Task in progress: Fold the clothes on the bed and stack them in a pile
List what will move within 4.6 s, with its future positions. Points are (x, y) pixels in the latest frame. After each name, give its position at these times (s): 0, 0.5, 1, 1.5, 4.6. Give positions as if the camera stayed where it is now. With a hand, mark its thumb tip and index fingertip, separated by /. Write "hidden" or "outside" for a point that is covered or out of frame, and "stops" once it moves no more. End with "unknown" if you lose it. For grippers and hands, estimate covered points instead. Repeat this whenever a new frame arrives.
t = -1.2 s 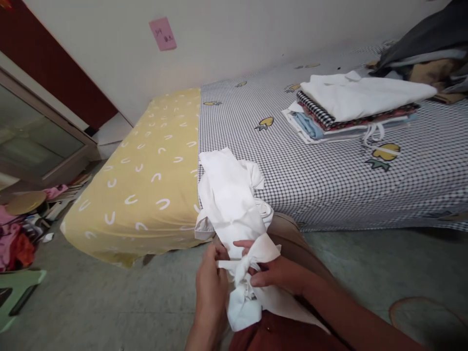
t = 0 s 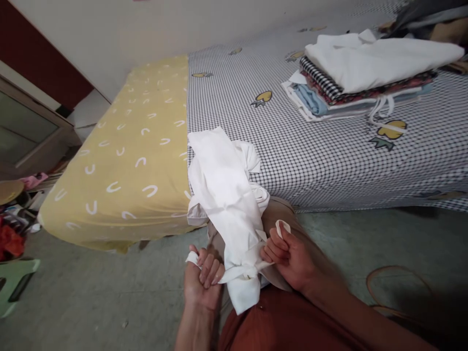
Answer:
white long-sleeved shirt: (230, 203) (231, 202) (231, 212) (234, 205) (198, 143)
left hand: (195, 244)/(198, 268) (200, 251)/(193, 271) (182, 254)/(182, 243) (235, 279)/(236, 266) unknown
right hand: (277, 220)/(285, 249) (279, 221)/(286, 249) (255, 213)/(252, 190) (273, 257)/(266, 250) outside

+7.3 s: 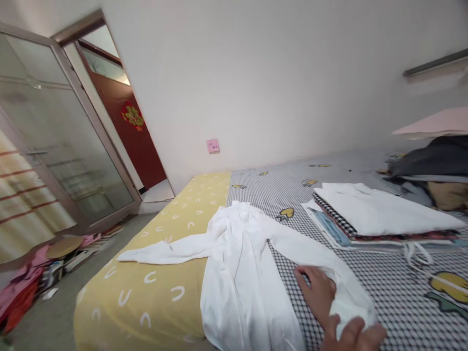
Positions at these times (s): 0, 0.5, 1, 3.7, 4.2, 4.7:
white long-sleeved shirt: (242, 273) (245, 272) (244, 277) hidden (253, 269) (259, 260)
right hand: (298, 270)/(296, 271) (298, 273)/(296, 271) (337, 271)/(344, 264) unknown

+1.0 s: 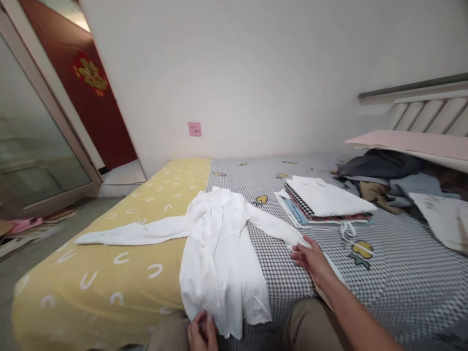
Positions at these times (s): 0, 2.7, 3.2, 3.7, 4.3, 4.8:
white long-sleeved shirt: (221, 253) hidden (229, 247) (234, 240) (236, 241) (236, 248)

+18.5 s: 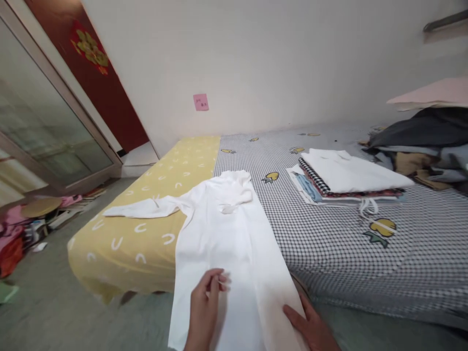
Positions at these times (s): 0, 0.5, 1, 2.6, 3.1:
white long-sleeved shirt: (230, 253) (223, 245) (219, 231) hidden (237, 247)

